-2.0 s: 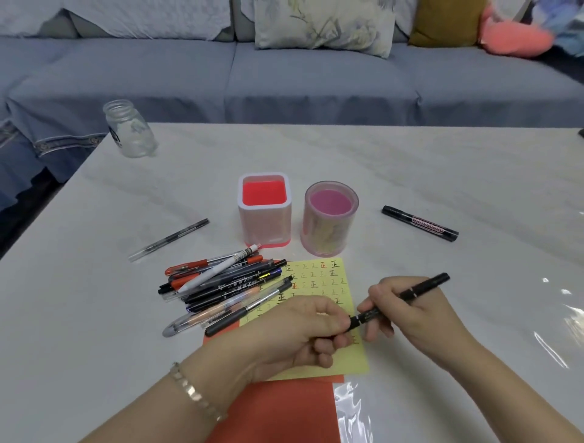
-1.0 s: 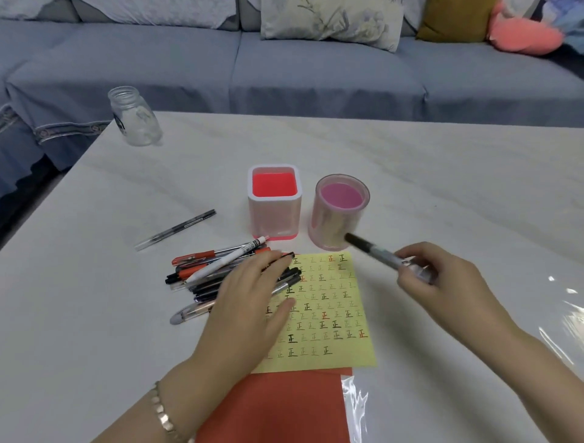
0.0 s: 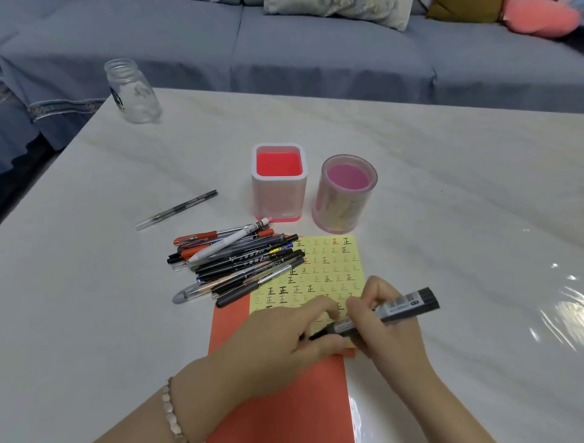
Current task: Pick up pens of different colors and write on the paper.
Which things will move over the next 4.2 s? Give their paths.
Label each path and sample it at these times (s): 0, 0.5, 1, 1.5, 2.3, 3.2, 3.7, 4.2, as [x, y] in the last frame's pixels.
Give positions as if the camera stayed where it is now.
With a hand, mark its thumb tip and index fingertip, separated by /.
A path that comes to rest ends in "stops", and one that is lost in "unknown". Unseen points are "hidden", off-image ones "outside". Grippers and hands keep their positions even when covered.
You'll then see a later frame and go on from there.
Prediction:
thick black marker with barcode label: [374, 316] [439, 337] [404, 323] [394, 330] [396, 329] [402, 332] [396, 332] [394, 333]
left hand: [349, 330]/[354, 316] [309, 326]/[317, 290] [335, 336]/[339, 301] stops
right hand: [343, 306]/[367, 320] [397, 306]/[394, 298] [369, 293]/[372, 315] [364, 306]/[367, 331] [365, 302]/[370, 331] [371, 308]/[368, 328] [363, 309]/[368, 335] [362, 311]/[368, 339]

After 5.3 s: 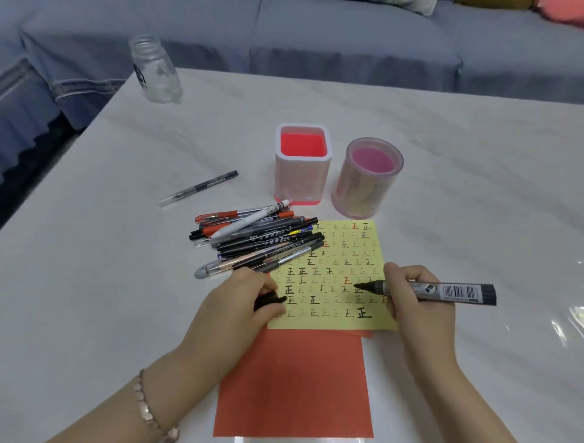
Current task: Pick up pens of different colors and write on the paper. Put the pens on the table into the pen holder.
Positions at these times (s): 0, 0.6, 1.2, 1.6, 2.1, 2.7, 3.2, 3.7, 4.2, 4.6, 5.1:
thick black marker with barcode label: [425, 290] [430, 284] [411, 287] [343, 233] [410, 137] [387, 142] stops
white retractable pen: [249, 220] [249, 220] [249, 220] [249, 220] [249, 220] [262, 219] [292, 211] [322, 212] [275, 79] [274, 78] [278, 110]
black gel pen with frosted cap: hidden hidden hidden hidden hidden hidden [306, 227] [330, 232] [387, 216] [348, 144] [294, 130]
left hand: [289, 302]/[284, 287] [335, 293]/[319, 260] [357, 294]/[367, 289] [333, 232]/[329, 242] [270, 221]/[261, 193] [265, 223]/[252, 232] [320, 213]/[330, 234] [306, 229]/[319, 242] [257, 104]/[263, 78] [286, 103]/[283, 91] [300, 134]/[295, 101]
right hand: [384, 263]/[395, 287] [463, 262]/[380, 260] [418, 268]/[365, 272] [359, 249]/[368, 271] [386, 135]/[386, 121] [375, 191]/[373, 167] [295, 184]/[299, 206] [328, 202]/[320, 216] [360, 190]/[350, 204] [359, 145]/[344, 143] [345, 164]/[328, 157]

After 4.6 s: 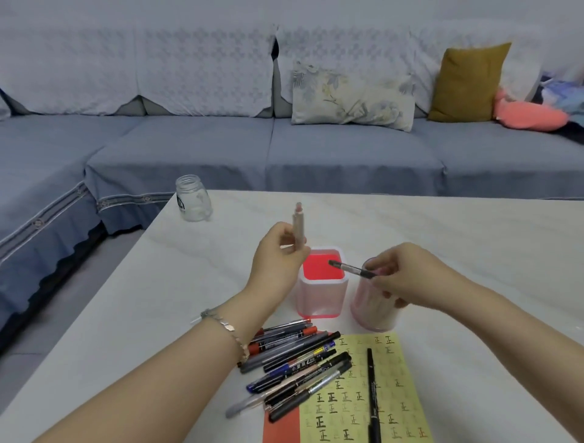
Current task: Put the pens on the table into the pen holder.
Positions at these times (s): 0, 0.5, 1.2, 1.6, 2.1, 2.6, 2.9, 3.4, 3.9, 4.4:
slim black twin-tip marker: [307, 379] [307, 379] [307, 379] [312, 413] [311, 393] [312, 319] [301, 325] [317, 346] [398, 292] [413, 261]
slim black twin-tip marker: [372, 400] [372, 400] [373, 388] [321, 378] [352, 365] [410, 370] [424, 265] [363, 292] [410, 297] [401, 263]
white retractable pen: [298, 227] [302, 249] [306, 273] stops
black gel pen with frosted cap: [363, 273] [315, 258] stops
silver pen with black cap: [310, 391] [310, 391] [310, 391] [306, 389] [337, 358] [394, 365] [385, 257] [335, 275] stops
peach pen with clear cap: [269, 394] [269, 394] hidden hidden hidden hidden hidden hidden hidden [335, 288]
left hand: [308, 243]/[306, 236] [321, 265]/[314, 237] [301, 390]/[292, 365] [293, 393]/[284, 371] [285, 372]/[279, 386] [313, 347]/[317, 352] [300, 333]/[314, 339] [321, 350]/[313, 372] [338, 303]/[349, 321] [319, 255]/[323, 238]
right hand: [373, 275]/[360, 275] [363, 292]/[346, 284] [378, 389]/[371, 387] [310, 393]/[300, 368] [342, 364]/[334, 359] [382, 343]/[374, 347] [375, 254]/[375, 247] [330, 307]/[332, 294] [390, 306]/[380, 302] [392, 263]/[410, 225]

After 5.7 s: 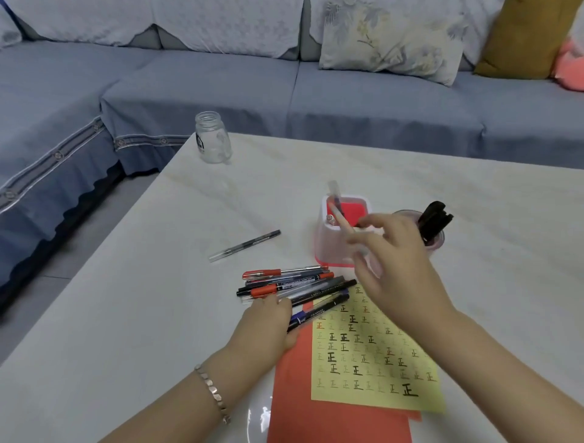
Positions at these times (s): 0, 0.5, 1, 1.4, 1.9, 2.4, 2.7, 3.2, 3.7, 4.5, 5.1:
peach pen with clear cap: [354, 237] [342, 261] [347, 292] [352, 302] [367, 203] [345, 218] [345, 218] [345, 218] hidden hidden hidden
clear pen with blue grip: [306, 313] [311, 303] [301, 289] [286, 273] [307, 276] [334, 273] [355, 271] [369, 278] [348, 205] [357, 221] [357, 221]
slim black marker with clip cap: [318, 294] [310, 296] [301, 298] [285, 282] [306, 286] [339, 300] [386, 301] [414, 284] [454, 224] [436, 236] [436, 236]
thin black pen with gold lettering: [315, 313] [315, 313] [315, 313] [315, 313] [315, 313] [315, 313] [315, 313] [315, 313] [315, 313] [307, 315] [340, 308]
grey pen: [306, 291] [306, 291] [306, 291] [306, 291] [306, 291] [306, 291] [306, 291] [306, 291] [306, 291] [304, 311] [360, 293]
left hand: [301, 321]/[290, 307] [291, 313]/[290, 308] [274, 305]/[277, 301] [264, 292]/[270, 282] [285, 295]/[289, 295] [337, 316]/[327, 317] [365, 284]/[364, 268] [363, 244]/[373, 248] [357, 208]/[361, 190] [303, 311]/[296, 296] [319, 286]/[320, 288]
right hand: [356, 255]/[349, 239] [360, 294]/[329, 277] [358, 279]/[329, 265] [357, 310]/[347, 304] [368, 203]/[361, 184] [324, 315]/[307, 279] [362, 295]/[359, 306] [404, 270]/[381, 270] [450, 209]/[446, 208] [321, 295]/[305, 289] [356, 313]/[354, 322]

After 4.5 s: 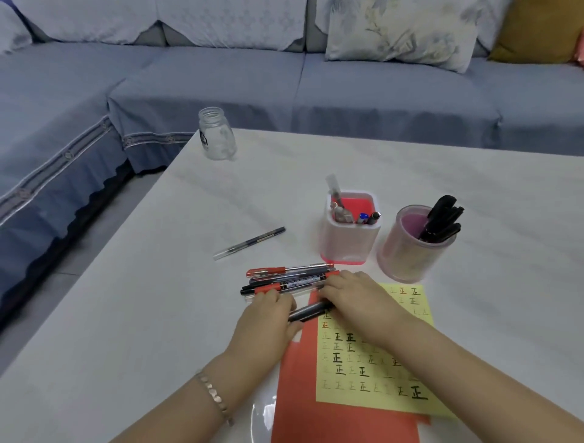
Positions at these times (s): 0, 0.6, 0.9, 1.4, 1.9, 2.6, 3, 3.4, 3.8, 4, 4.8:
thin black pen with gold lettering: [312, 313] [345, 308] [368, 269] [417, 214] [411, 220] stops
grey pen: [308, 310] [365, 292] [455, 232] [444, 226] [432, 231] [432, 231] [432, 231] [432, 231] [432, 231] hidden hidden
red twin-tip marker: [297, 282] hidden hidden hidden [303, 282] [319, 287] [369, 332] [402, 314] [432, 280] [555, 222] [470, 226]
slim black marker with white lettering: hidden hidden hidden hidden hidden [295, 282] [351, 297] [354, 298] [403, 290] [505, 212] [420, 228]
translucent capped gel pen: hidden hidden hidden hidden hidden hidden [341, 301] [349, 311] [366, 293] [359, 269] [353, 158]
black retractable pen: hidden hidden hidden hidden hidden hidden [350, 347] [337, 334] [341, 314] [341, 292] [307, 278]
left hand: [308, 309]/[300, 294] [322, 285]/[324, 287] [349, 226]/[357, 215] [417, 211]/[422, 204] [291, 299]/[284, 280] [292, 290]/[288, 269] [352, 283]/[369, 283] [359, 286]/[376, 281] [374, 274]/[393, 277] [352, 240]/[369, 238] [351, 162]/[363, 152]
right hand: [326, 294]/[310, 287] [361, 313]/[359, 323] [478, 245]/[452, 228] [458, 216]/[442, 202] [358, 289]/[349, 269] [322, 298]/[313, 298] [341, 306]/[333, 343] [370, 284]/[361, 291] [399, 257]/[405, 270] [478, 197]/[527, 176] [426, 212]/[418, 216]

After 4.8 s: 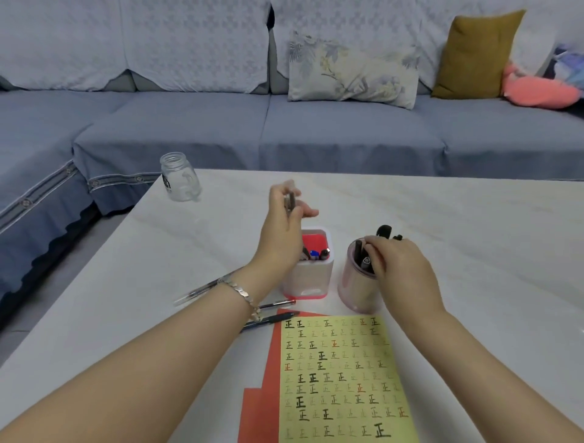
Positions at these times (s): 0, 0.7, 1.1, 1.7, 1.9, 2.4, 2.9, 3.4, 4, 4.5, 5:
clear pen with blue grip: [314, 255] [314, 255] [314, 255] [314, 255] [314, 255] [314, 255] [314, 255] [314, 255] [314, 255] [315, 270] [317, 268]
red twin-tip marker: [400, 261] [375, 262] [375, 262] [375, 262] [375, 262] [375, 262] [375, 262] [375, 262] hidden hidden [370, 262]
translucent capped gel pen: [290, 206] [293, 234] [293, 234] [293, 234] [293, 234] [293, 234] [293, 234] [293, 234] [293, 234] [301, 238] [304, 237]
black retractable pen: [260, 322] [253, 323] [264, 326] [289, 333] [308, 382] [326, 211] hidden hidden hidden hidden hidden
clear gel pen with red cap: [260, 307] [245, 318] [239, 336] [277, 328] [296, 355] [333, 198] [307, 236] [300, 236] [300, 236] [294, 247] [298, 245]
dark blue pen: [237, 332] [237, 330] [235, 343] [278, 332] [296, 367] [299, 215] hidden hidden hidden hidden hidden
clear gel pen with black end: [208, 286] [208, 286] [208, 286] [208, 286] [208, 286] [212, 283] [211, 284] [315, 249] [339, 242] [327, 265] [328, 263]
square white and red pen holder: [308, 264] [308, 264] [308, 264] [308, 264] [308, 264] [308, 264] [308, 264] [308, 264] [305, 264] [308, 277] [310, 275]
left hand: [297, 204]/[305, 196] [235, 329]/[236, 307] [216, 387]/[215, 358] [279, 327]/[283, 310] [295, 321]/[299, 318] [207, 284]/[205, 262] [201, 292]/[205, 299] [317, 282]/[305, 271] [316, 270]/[302, 227] [313, 289]/[309, 242] [315, 286]/[307, 239]
right hand: [370, 246]/[365, 250] [270, 315]/[252, 292] [267, 334]/[268, 347] [285, 344]/[285, 367] [274, 363]/[277, 363] [322, 202]/[321, 196] [301, 233]/[308, 234] [306, 272]/[294, 284] [348, 221]/[338, 219] [374, 232]/[368, 205] [341, 278]/[364, 254]

